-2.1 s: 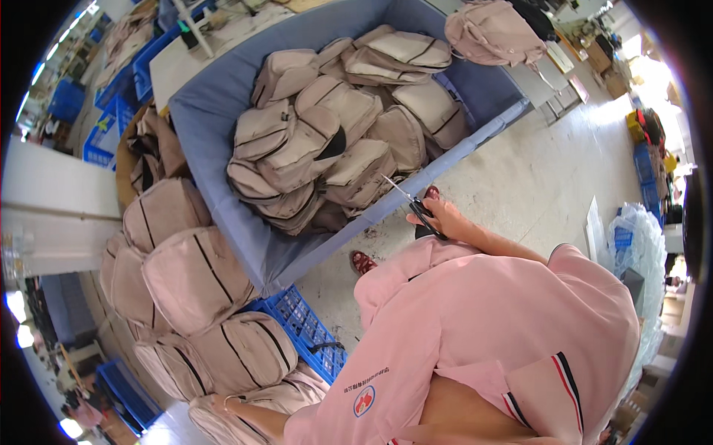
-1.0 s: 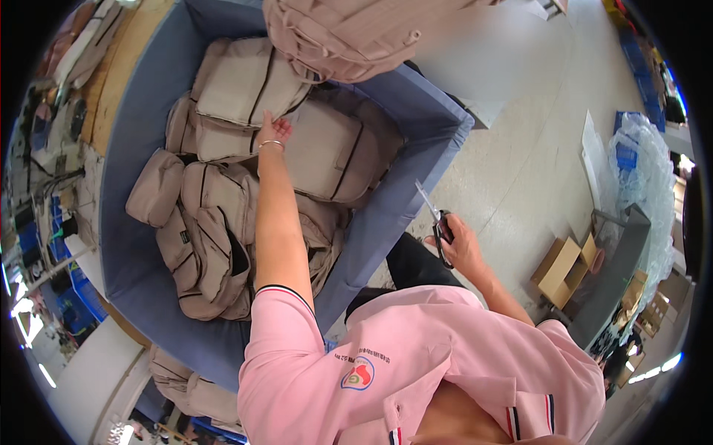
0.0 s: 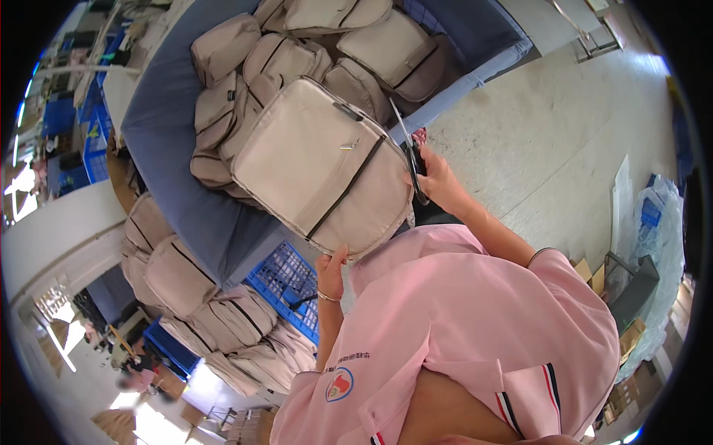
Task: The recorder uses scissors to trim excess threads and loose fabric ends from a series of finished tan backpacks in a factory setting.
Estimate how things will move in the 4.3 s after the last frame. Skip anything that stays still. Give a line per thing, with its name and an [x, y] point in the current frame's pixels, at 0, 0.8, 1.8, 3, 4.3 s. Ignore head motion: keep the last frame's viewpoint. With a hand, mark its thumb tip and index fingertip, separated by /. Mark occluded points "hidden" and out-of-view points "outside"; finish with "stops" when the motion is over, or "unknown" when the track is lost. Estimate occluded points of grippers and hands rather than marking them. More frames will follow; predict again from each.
black-handled scissors: [411, 154] [385, 153] [360, 95] [378, 114] [398, 152]
tan backpack: [323, 169] [316, 174] [314, 170] [303, 210] [301, 210]
left hand: [342, 248]/[345, 256] [343, 240]/[343, 233] [346, 239]/[344, 230] [328, 126]/[327, 127] [332, 129]/[329, 134]
right hand: [406, 174]/[416, 166] [381, 174]/[410, 165] [347, 110]/[378, 110] [367, 135]/[384, 130] [398, 175]/[423, 153]

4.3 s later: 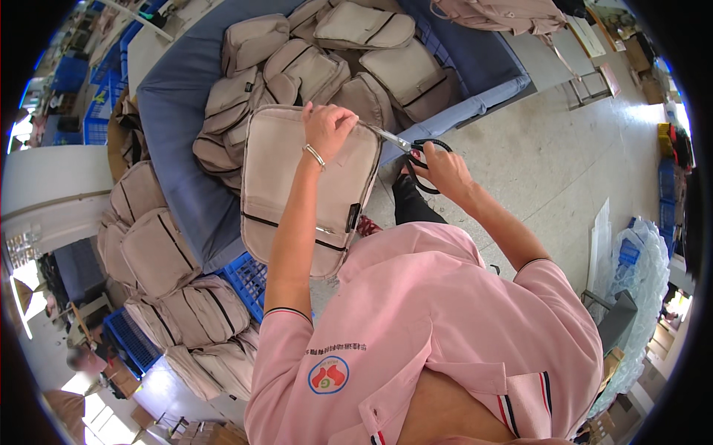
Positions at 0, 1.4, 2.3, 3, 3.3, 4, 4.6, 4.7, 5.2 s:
black-handled scissors: [410, 150] [375, 111] [447, 148] [430, 158] [430, 159] [438, 128] [433, 114] [434, 112] [408, 89]
tan backpack: [311, 189] [311, 184] [344, 158] [333, 153] [333, 155] [344, 161] [346, 163] [345, 163] [351, 165]
left hand: [356, 118]/[351, 123] [250, 228]/[235, 235] [276, 114]/[270, 118] [276, 106]/[269, 109] [277, 109]/[270, 113] [304, 104]/[299, 106] [308, 108]/[303, 109] [309, 107]/[304, 109] [300, 118]/[291, 111]
right hand: [407, 170]/[431, 154] [377, 129]/[388, 122] [430, 165]/[436, 159] [419, 181]/[424, 175] [422, 183]/[425, 178] [428, 140]/[449, 138] [429, 127]/[446, 124] [430, 122]/[444, 121] [403, 101]/[415, 97]

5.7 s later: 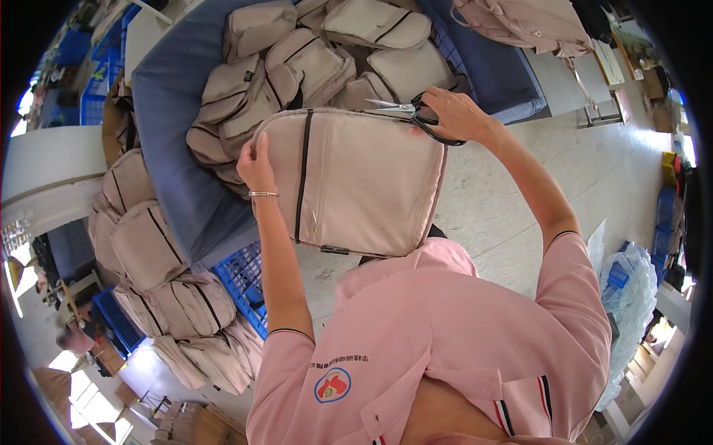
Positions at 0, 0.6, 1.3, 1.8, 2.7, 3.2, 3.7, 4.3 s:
black-handled scissors: [414, 110] [404, 120] [437, 112] [426, 177] [420, 127] [416, 115] [425, 114] [397, 101]
tan backpack: [349, 181] [348, 182] [312, 188] [305, 209] [337, 178] [336, 178] [337, 174] [325, 178]
left hand: [263, 134]/[261, 138] [263, 140]/[261, 142] [217, 199]/[220, 201] [223, 251]/[232, 248] [330, 269]/[327, 260] [331, 269]/[327, 259] [333, 263]/[329, 254] [317, 236]/[319, 230]
right hand: [415, 129]/[429, 107] [406, 138]/[428, 122] [422, 129]/[443, 127] [399, 196]/[405, 191] [409, 140]/[433, 140] [412, 131]/[438, 127] [416, 125]/[440, 130] [381, 106]/[384, 107]

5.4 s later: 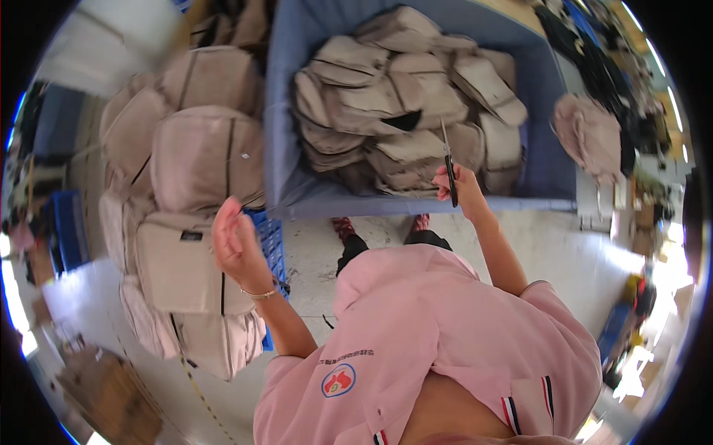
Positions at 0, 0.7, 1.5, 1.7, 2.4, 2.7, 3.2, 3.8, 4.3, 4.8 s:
black-handled scissors: [449, 165] [514, 191] [530, 219] [530, 226] [519, 243] [521, 266] [552, 297] [502, 223] [495, 264] [481, 253]
tan backpack: [408, 157] [408, 157] [412, 156] [425, 158] [495, 207] [500, 224] [522, 236] [461, 216] [450, 209] [455, 213]
left hand: [247, 226]/[232, 213] [437, 94]/[433, 89] [385, 157]/[381, 161] [392, 151]/[391, 154] [449, 219]/[461, 192] [476, 241]/[486, 220] [491, 247]/[490, 235] [412, 192]/[405, 191] [401, 189]/[401, 189] [398, 185]/[400, 186]
right hand: [437, 180]/[439, 175] [503, 194]/[503, 192] [523, 222]/[523, 221] [522, 227]/[522, 227] [521, 234]/[513, 232] [516, 257]/[517, 251] [545, 283]/[555, 268] [492, 225]/[494, 219] [492, 262]/[487, 261] [475, 257]/[475, 264]

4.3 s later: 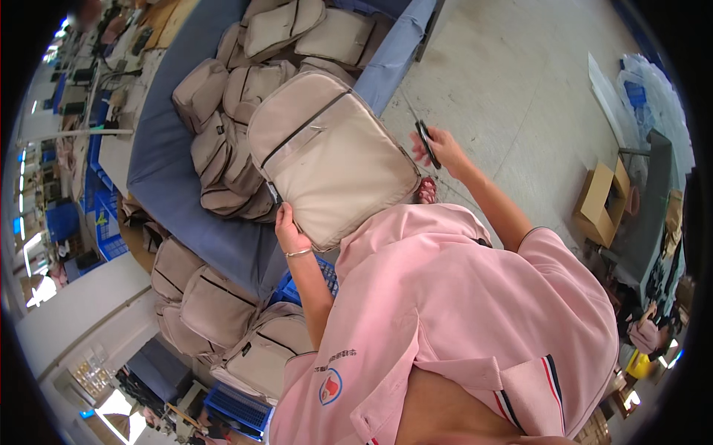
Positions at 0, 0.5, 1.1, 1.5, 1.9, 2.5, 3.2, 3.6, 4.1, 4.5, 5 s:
black-handled scissors: [422, 133] [401, 142] [396, 142] [410, 141] [397, 131] [323, 164] [319, 178] [330, 173] [352, 165] [427, 133] [421, 151]
tan backpack: [330, 159] [331, 160] [330, 158] [321, 159] [286, 216] [286, 218] [285, 222] [290, 219] [292, 214] [197, 239] [312, 185]
left hand: [285, 202]/[289, 199] [282, 201]/[289, 195] [290, 218]/[294, 209] [290, 233]/[293, 229] [232, 231]/[228, 227] [236, 204]/[234, 201] [238, 213]/[237, 211] [240, 203]/[239, 202] [217, 184]/[223, 179] [144, 296]/[146, 286] [386, 199]/[384, 192]
right hand: [414, 139]/[414, 141] [396, 156]/[416, 151] [388, 151]/[409, 156] [400, 136]/[403, 158] [390, 147]/[403, 134] [332, 182]/[336, 155] [330, 194]/[338, 171] [333, 195]/[345, 176] [344, 176]/[358, 175] [422, 126]/[422, 148] [408, 163]/[424, 163]

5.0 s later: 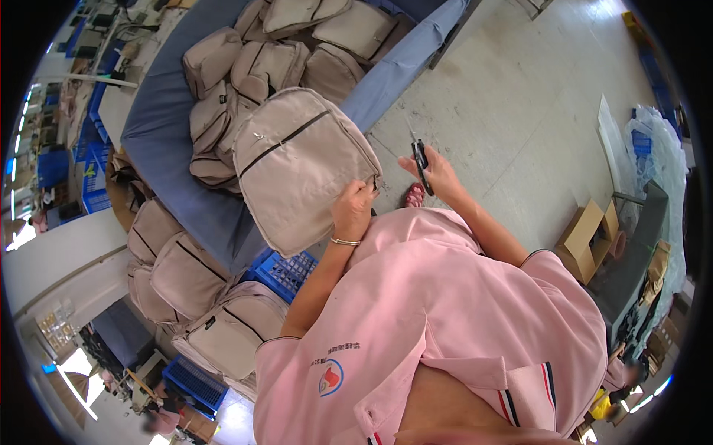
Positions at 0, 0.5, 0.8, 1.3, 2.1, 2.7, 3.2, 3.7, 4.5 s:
black-handled scissors: [418, 152] [375, 160] [371, 157] [373, 157] [369, 148] [359, 119] [364, 144] [361, 149] [285, 141]
tan backpack: [303, 167] [307, 170] [305, 172] [305, 171] [304, 170] [312, 169] [306, 181] [296, 173] [253, 196]
left hand: [375, 194]/[373, 187] [379, 198]/[378, 194] [381, 200]/[379, 196] [381, 201]/[380, 197] [384, 201]/[383, 196] [326, 219]/[313, 215] [283, 254]/[281, 252] [254, 229]/[252, 228] [194, 157]/[192, 154]
right hand: [403, 162]/[419, 166] [374, 174]/[393, 165] [369, 170]/[387, 163] [369, 170]/[389, 169] [364, 158]/[385, 155] [357, 135]/[366, 128] [365, 159]/[373, 155] [354, 163]/[362, 160] [285, 162]/[295, 150]

